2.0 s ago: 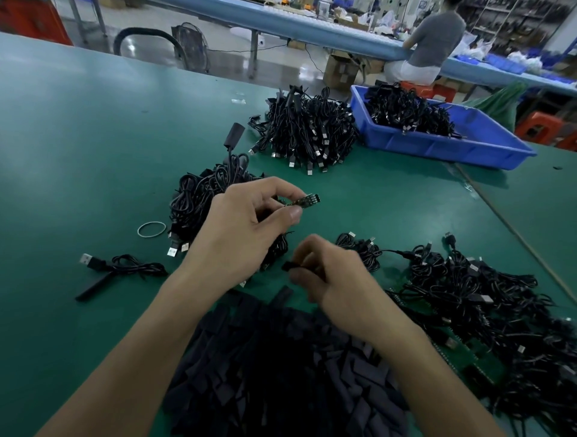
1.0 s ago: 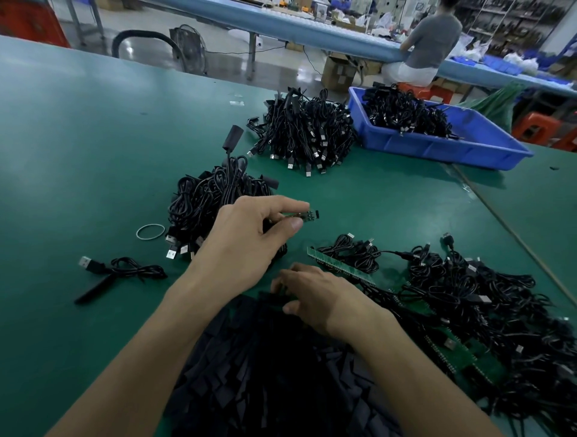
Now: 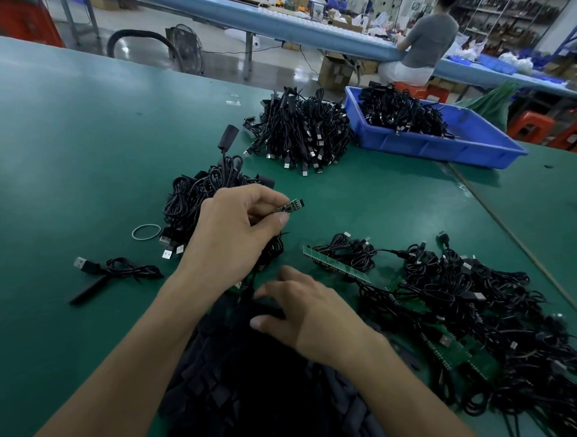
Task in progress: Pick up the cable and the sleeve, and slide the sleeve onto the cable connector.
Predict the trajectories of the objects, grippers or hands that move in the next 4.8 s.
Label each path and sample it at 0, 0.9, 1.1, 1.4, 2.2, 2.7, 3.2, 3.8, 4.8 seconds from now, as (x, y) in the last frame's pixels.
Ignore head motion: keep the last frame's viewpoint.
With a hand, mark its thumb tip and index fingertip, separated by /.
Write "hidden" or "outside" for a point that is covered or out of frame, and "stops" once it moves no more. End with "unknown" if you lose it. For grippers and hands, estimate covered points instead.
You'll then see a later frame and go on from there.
black USB cable with circuit board end: (285, 208) (283, 206) (284, 200) (292, 215) (260, 275) (259, 277) (278, 239) (276, 238) (287, 270)
black sleeve: hidden hidden (268, 286) (304, 254) (329, 224) (329, 225) (329, 234) (331, 238) (321, 213)
left hand: (286, 215)/(292, 203) (282, 205)/(293, 202) (286, 202)/(294, 193) (285, 214)/(295, 208) (296, 221)/(303, 223) (295, 220)/(307, 224) (310, 242)/(301, 223) (299, 238)/(304, 241) (315, 236)/(279, 229)
right hand: (251, 317)/(252, 293) (248, 297)/(256, 298) (272, 274)/(281, 273) (309, 244)/(296, 235) (324, 226)/(329, 217) (318, 230)/(322, 216) (317, 236)/(316, 225) (321, 241)/(320, 226) (315, 219)/(334, 189)

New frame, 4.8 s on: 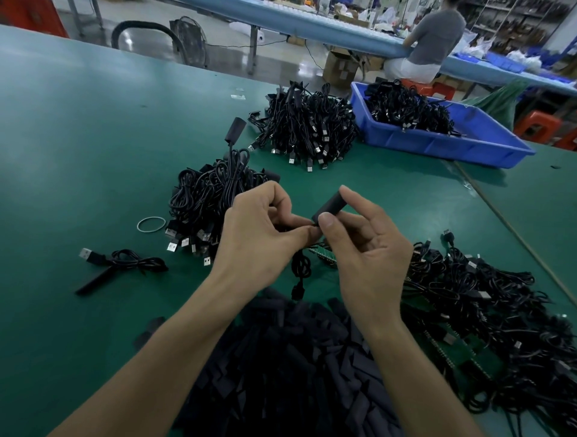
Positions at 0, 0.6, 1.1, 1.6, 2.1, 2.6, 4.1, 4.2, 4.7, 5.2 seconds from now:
black USB cable with circuit board end: (300, 263) (317, 216) (200, 152) (144, 242) stops
black USB cable with circuit board end: hidden hidden hidden hidden (326, 245) (321, 256) (315, 216) (313, 218) (316, 228) (320, 229)
black sleeve: (329, 208) (363, 176) (207, 116) hidden hidden hidden hidden hidden hidden hidden
black sleeve: hidden hidden hidden hidden hidden hidden (344, 251) (348, 245) (364, 231) (357, 233)
green circuit board strip with cables: (325, 254) (325, 254) (321, 256) (330, 239) (344, 246) (348, 235) (329, 254) stops
left hand: (322, 231)/(286, 224) (334, 248)/(321, 214) (219, 163)/(196, 150) (248, 179)/(234, 153) (332, 248)/(324, 251) (325, 234)/(324, 245) (308, 215)/(315, 213) (305, 215)/(315, 215) (309, 222)/(321, 231) (312, 222)/(322, 231)
right hand: (323, 214)/(343, 183) (356, 179)/(374, 160) (316, 268)/(313, 246) (330, 242)/(335, 237) (330, 253)/(329, 254) (339, 242)/(338, 239) (333, 253)/(327, 242) (335, 247)/(328, 237) (349, 229)/(351, 217) (337, 233)/(342, 217)

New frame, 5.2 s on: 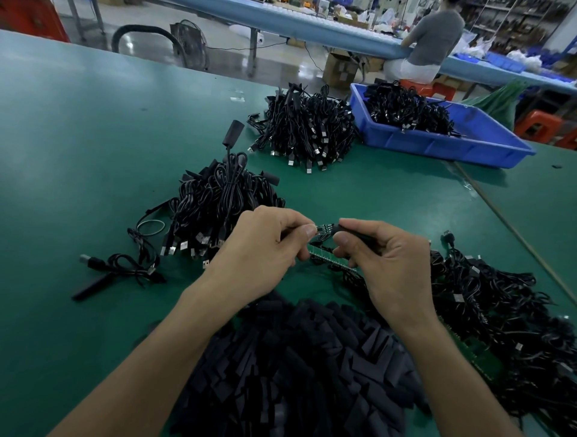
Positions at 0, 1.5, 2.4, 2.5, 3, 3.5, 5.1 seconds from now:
black USB cable with circuit board end: (318, 232) (284, 234) (288, 266) (289, 267) (300, 265) (307, 259) hidden
black sleeve: (355, 235) (354, 238) (333, 212) (332, 211) (338, 199) (347, 188) (215, 156)
green circuit board strip with cables: (330, 257) (330, 257) (330, 257) (330, 257) (330, 257) (330, 257) (343, 250)
left hand: (310, 224)/(320, 233) (314, 235)/(313, 235) (316, 229)/(307, 224) (314, 228)/(304, 225) (329, 222)/(304, 214) (337, 229)/(312, 206) (330, 253)/(322, 254)
right hand: (335, 235)/(340, 219) (336, 238)/(333, 224) (333, 215)/(352, 186) (328, 215)/(349, 184) (330, 200)/(347, 168) (337, 189)/(357, 167) (326, 261)/(325, 257)

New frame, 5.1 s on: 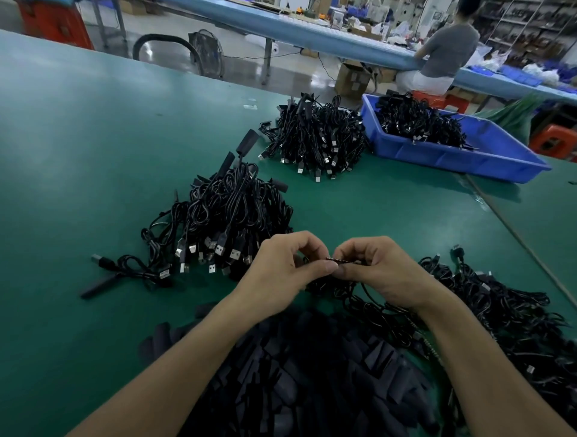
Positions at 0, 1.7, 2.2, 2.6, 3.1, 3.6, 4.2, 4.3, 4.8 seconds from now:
black USB cable with circuit board end: (330, 261) (232, 157) (282, 196) (273, 250) (272, 257) (274, 259) (272, 263) (272, 262) (253, 288)
black sleeve: hidden hidden hidden hidden (307, 278) (349, 244) (351, 241) (348, 239) (333, 251)
green circuit board strip with cables: (347, 262) (361, 232) (299, 271) stops
left hand: (335, 263)/(327, 265) (220, 134)/(241, 119) (284, 202)/(295, 196) (289, 206)/(293, 202) (299, 218)/(296, 213) (303, 224)/(302, 228) (303, 221)/(304, 227) (304, 221)/(304, 228) (308, 235)/(305, 242)
right hand: (330, 271)/(330, 268) (341, 237)/(347, 227) (283, 305)/(288, 295) (327, 311)/(315, 302) (308, 282)/(306, 279) (327, 247)/(332, 223) (335, 238)/(337, 219) (333, 240)/(336, 218) (315, 251)/(310, 232)

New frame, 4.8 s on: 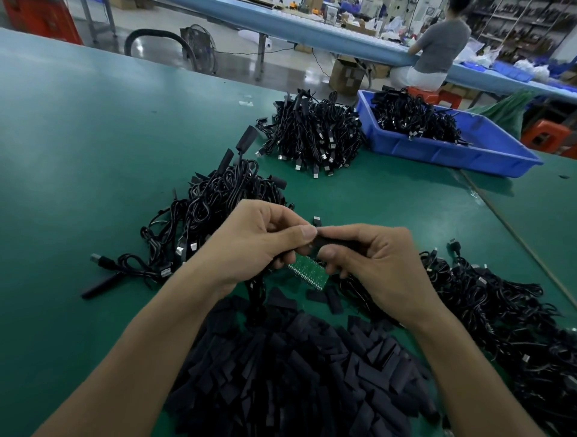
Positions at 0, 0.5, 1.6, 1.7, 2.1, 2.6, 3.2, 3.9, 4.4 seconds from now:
black USB cable with circuit board end: (257, 285) (267, 284) (260, 289) (259, 289) (260, 293) (293, 288) (298, 284) (314, 243) (250, 167)
black sleeve: (337, 246) (355, 237) (350, 241) (350, 242) (348, 242) (347, 209) (344, 198) (373, 197) (248, 138)
left hand: (311, 231)/(308, 238) (321, 240)/(310, 232) (317, 245)/(314, 249) (319, 243)/(313, 250) (316, 247)/(316, 254) (327, 232)/(325, 235) (329, 220)/(329, 226) (341, 262)/(333, 234) (268, 176)/(252, 155)
right hand: (319, 247)/(314, 228) (339, 238)/(332, 225) (330, 243)/(324, 225) (328, 244)/(323, 231) (329, 245)/(322, 227) (335, 215)/(364, 182) (337, 202)/(362, 163) (365, 196)/(386, 179) (351, 215)/(361, 191)

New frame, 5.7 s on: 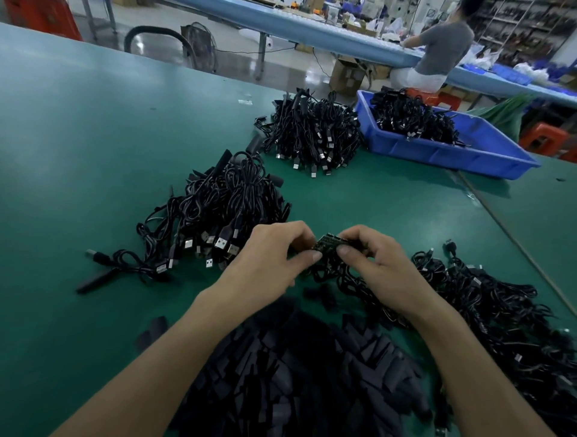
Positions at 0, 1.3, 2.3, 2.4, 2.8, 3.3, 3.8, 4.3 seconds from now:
black USB cable with circuit board end: (319, 252) (259, 233) (253, 225) (254, 227) (266, 232) (261, 251) (261, 256) (256, 271)
black sleeve: hidden hidden (319, 302) (320, 295) (332, 233) (354, 211) (352, 215) (349, 219)
green circuit board strip with cables: (331, 242) (380, 204) (302, 257) stops
left hand: (318, 251)/(313, 252) (248, 144)/(265, 165) (249, 171)/(261, 174) (253, 174)/(263, 178) (287, 195)/(292, 194) (291, 206)/(298, 217) (296, 210)/(303, 217) (300, 214)/(307, 222)
right hand: (335, 246)/(331, 246) (377, 208)/(382, 202) (321, 306)/(326, 296) (317, 301)/(331, 293) (335, 233)/(324, 216) (343, 215)/(341, 200) (341, 213)/(337, 206) (333, 219)/(333, 209)

